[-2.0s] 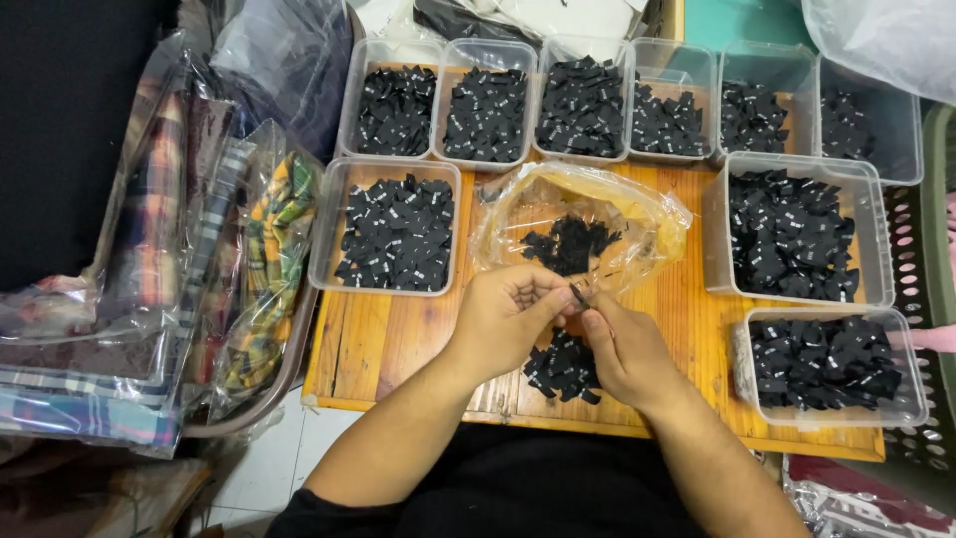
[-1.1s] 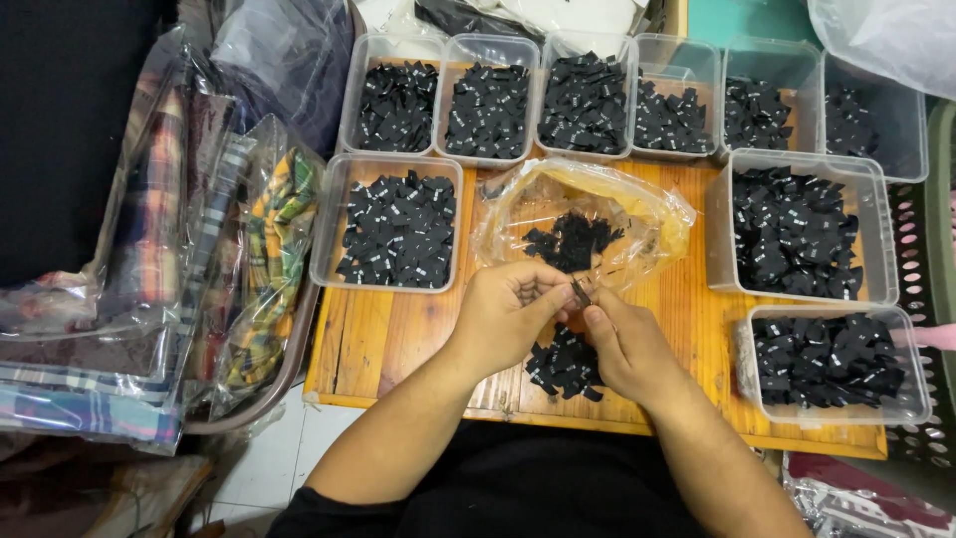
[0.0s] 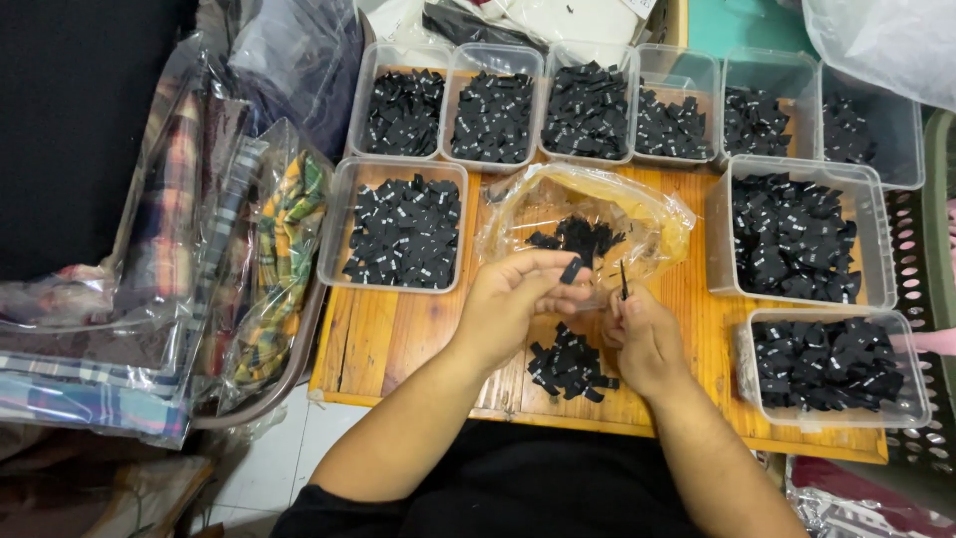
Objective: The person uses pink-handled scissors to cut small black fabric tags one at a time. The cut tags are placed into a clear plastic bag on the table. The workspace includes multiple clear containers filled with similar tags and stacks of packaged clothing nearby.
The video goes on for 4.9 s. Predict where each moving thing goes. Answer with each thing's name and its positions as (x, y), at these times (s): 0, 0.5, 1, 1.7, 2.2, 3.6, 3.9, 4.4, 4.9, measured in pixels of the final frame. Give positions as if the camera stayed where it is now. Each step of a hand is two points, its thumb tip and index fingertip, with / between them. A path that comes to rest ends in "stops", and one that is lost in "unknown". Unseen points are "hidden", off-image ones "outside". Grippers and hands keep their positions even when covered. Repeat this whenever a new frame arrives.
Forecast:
pink-handled scissors: (624, 291) (619, 295) (617, 295) (612, 296) (599, 296) (590, 296) (589, 296) (588, 294) (621, 291)
left hand: (556, 271)/(579, 257) (544, 257)/(560, 247) (558, 264)/(554, 252) (567, 273)/(565, 257) (569, 278)/(571, 264) (577, 287)/(582, 285) (576, 290)/(582, 289) (576, 287)/(581, 286) (563, 275)/(577, 269)
right hand: (638, 298)/(612, 324) (626, 299)/(604, 326) (625, 302)/(603, 328) (620, 305)/(599, 330) (607, 309)/(591, 324) (596, 303)/(584, 325) (594, 304)/(587, 326) (591, 301)/(589, 326) (630, 301)/(608, 327)

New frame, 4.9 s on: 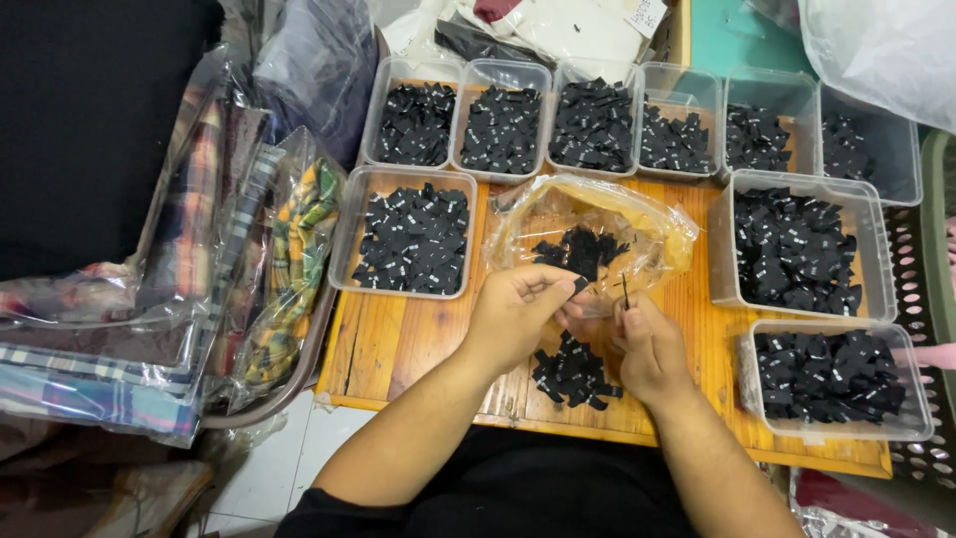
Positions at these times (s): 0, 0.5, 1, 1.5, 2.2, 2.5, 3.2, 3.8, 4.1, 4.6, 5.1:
pink-handled scissors: (626, 299) (636, 300) (642, 301) (642, 299) (644, 304) (644, 311) (636, 314) (630, 325) (621, 330) (665, 296) (652, 284)
small black fabric tag: (580, 284) (572, 283) (527, 294) hidden hidden hidden hidden hidden hidden hidden hidden
small black fabric tag: hidden hidden hidden hidden hidden hidden (562, 335) (597, 321) (604, 297) (609, 285) (594, 275)
left hand: (570, 282)/(584, 276) (544, 275)/(578, 273) (521, 293)/(531, 279) (428, 260)/(437, 239) (527, 347)/(539, 341) (540, 361)/(544, 353) (552, 345)/(559, 338) (579, 323)/(592, 313) (587, 290)/(596, 287) (592, 281)/(606, 277) (598, 281)/(604, 252)
right hand: (634, 309)/(613, 335) (648, 310)/(623, 329) (649, 309)/(625, 326) (650, 309)/(625, 324) (651, 321)/(624, 320) (647, 334)/(625, 324) (609, 323)/(608, 316) (590, 336)/(598, 327) (578, 351)/(588, 341) (625, 307)/(612, 290) (610, 288)/(608, 286)

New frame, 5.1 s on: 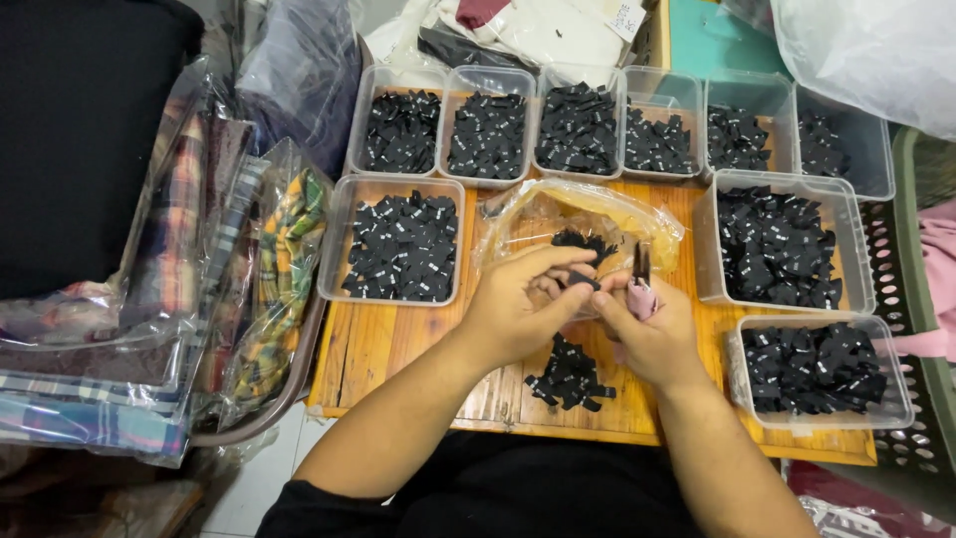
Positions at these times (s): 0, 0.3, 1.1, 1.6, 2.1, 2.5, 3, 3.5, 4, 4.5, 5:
pink-handled scissors: (641, 287) (633, 284) (605, 286) (590, 289) (588, 289) (588, 288) (588, 282) (615, 278) (611, 281) (593, 289) (585, 290)
small black fabric tag: (584, 279) (575, 278) (579, 272) (579, 275) (580, 276) (580, 276) (581, 273) (574, 257) (569, 266) (576, 271) (576, 276)
left hand: (588, 286)/(593, 257) (578, 281)/(587, 269) (572, 275)/(576, 267) (571, 275)/(577, 271) (572, 274)/(578, 271) (572, 274)/(579, 272) (576, 275)/(583, 273) (570, 263)/(572, 249) (564, 264)/(568, 251) (567, 269)/(562, 242) (572, 276)/(555, 242)
right hand: (600, 292)/(598, 290) (586, 286)/(589, 279) (618, 288)/(585, 302) (599, 301)/(586, 322) (601, 298)/(588, 324) (593, 294)/(585, 325) (594, 286)/(589, 323) (627, 281)/(606, 309) (621, 285)/(599, 311) (600, 298)/(589, 315) (593, 301)/(580, 318)

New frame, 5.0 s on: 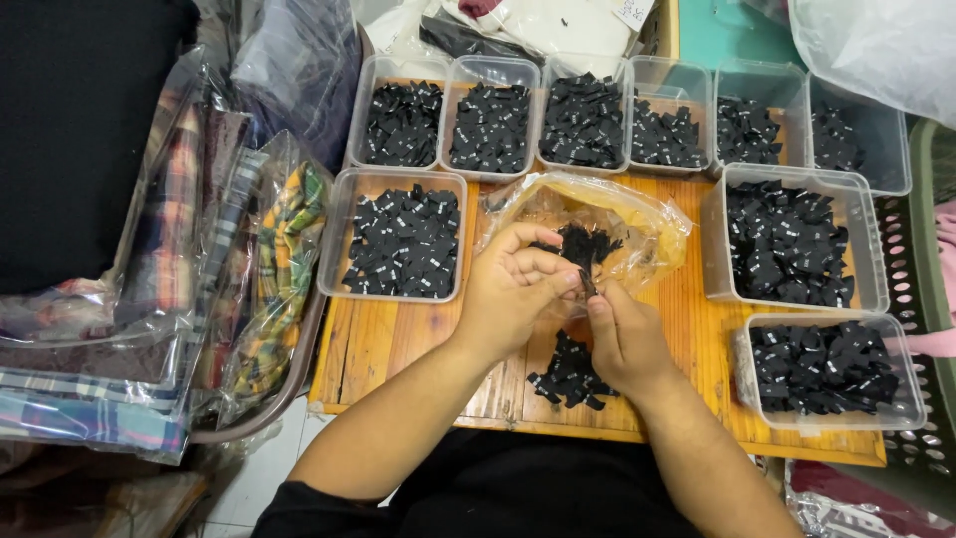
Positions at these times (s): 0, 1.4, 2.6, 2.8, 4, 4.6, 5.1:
pink-handled scissors: (590, 288) (588, 286) (639, 282) (638, 281) (637, 289) (634, 288) (623, 292)
small black fabric tag: (581, 275) (582, 274) (566, 260) (541, 260) hidden hidden hidden
small black fabric tag: hidden hidden hidden hidden hidden (568, 357) (591, 285)
left hand: (578, 275)/(560, 240) (581, 275)/(562, 245) (550, 260)/(550, 236) (530, 266)/(523, 241) (560, 367)/(580, 353) (570, 368)/(575, 358) (586, 290)/(594, 280)
right hand: (598, 300)/(585, 317) (598, 294)/(591, 324) (662, 282)/(629, 313) (658, 281)/(626, 311) (650, 289)/(620, 314) (649, 290)/(619, 318) (633, 297)/(607, 326)

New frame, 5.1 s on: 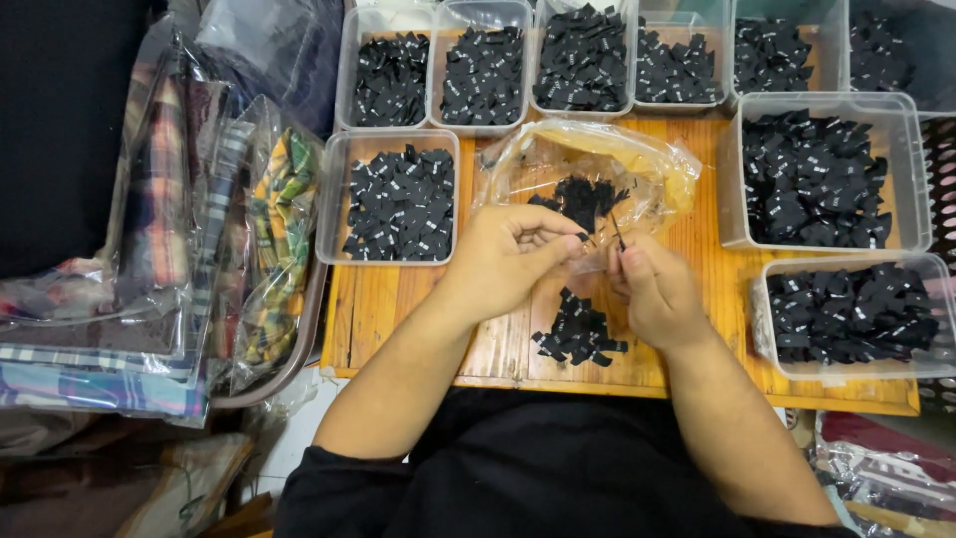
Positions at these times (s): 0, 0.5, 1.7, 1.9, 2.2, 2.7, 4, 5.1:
pink-handled scissors: (621, 242) (599, 250) (596, 247) (595, 247) (594, 247) (591, 246) (605, 241) (599, 243)
small black fabric tag: (583, 236) (584, 236) (585, 233) (585, 233) (585, 235) (581, 233) (565, 216) (575, 225)
left hand: (577, 241)/(586, 231) (579, 239)/(585, 230) (584, 234)/(585, 228) (581, 233)/(585, 227) (579, 233)/(583, 229) (577, 231)/(582, 229) (561, 221)/(567, 198) (563, 221)/(572, 204)
right hand: (632, 247)/(607, 279) (611, 259)/(597, 279) (611, 257)/(597, 282) (609, 257)/(598, 283) (609, 254)/(599, 285) (600, 252)/(597, 286) (620, 245)/(603, 283) (610, 250)/(600, 284)

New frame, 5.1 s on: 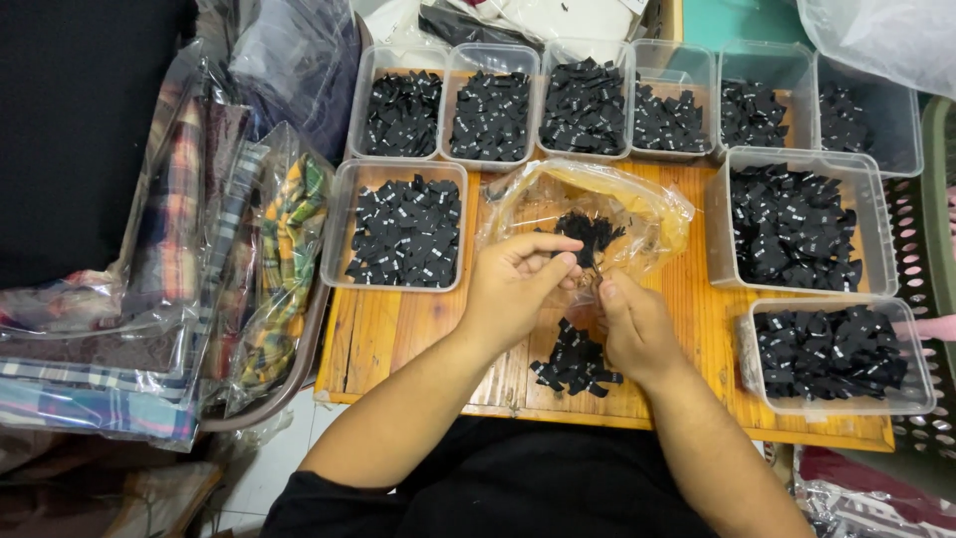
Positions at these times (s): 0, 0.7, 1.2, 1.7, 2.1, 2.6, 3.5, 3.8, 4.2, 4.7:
pink-handled scissors: (599, 275) (596, 276) (595, 276) (595, 274) (594, 275) (592, 276) (628, 278) (632, 280) (632, 287) (629, 292)
small black fabric tag: (580, 257) (587, 262) (588, 264) (588, 263) (586, 264) (585, 264) (560, 254) (514, 243) hidden hidden
left hand: (569, 253)/(578, 238) (579, 260)/(582, 249) (582, 262)/(587, 260) (583, 263)/(586, 262) (583, 263)/(585, 262) (581, 261)/(585, 262) (540, 245)/(571, 244) (508, 254)/(515, 237) (428, 252)/(430, 246) (558, 334)/(567, 329)
right hand: (610, 283)/(599, 314) (608, 288)/(595, 309) (607, 289)/(592, 310) (608, 285)/(593, 312) (605, 285)/(595, 314) (603, 282)/(594, 314) (648, 276)/(617, 308) (651, 272)/(619, 304) (651, 279)/(620, 310) (646, 284)/(610, 313)

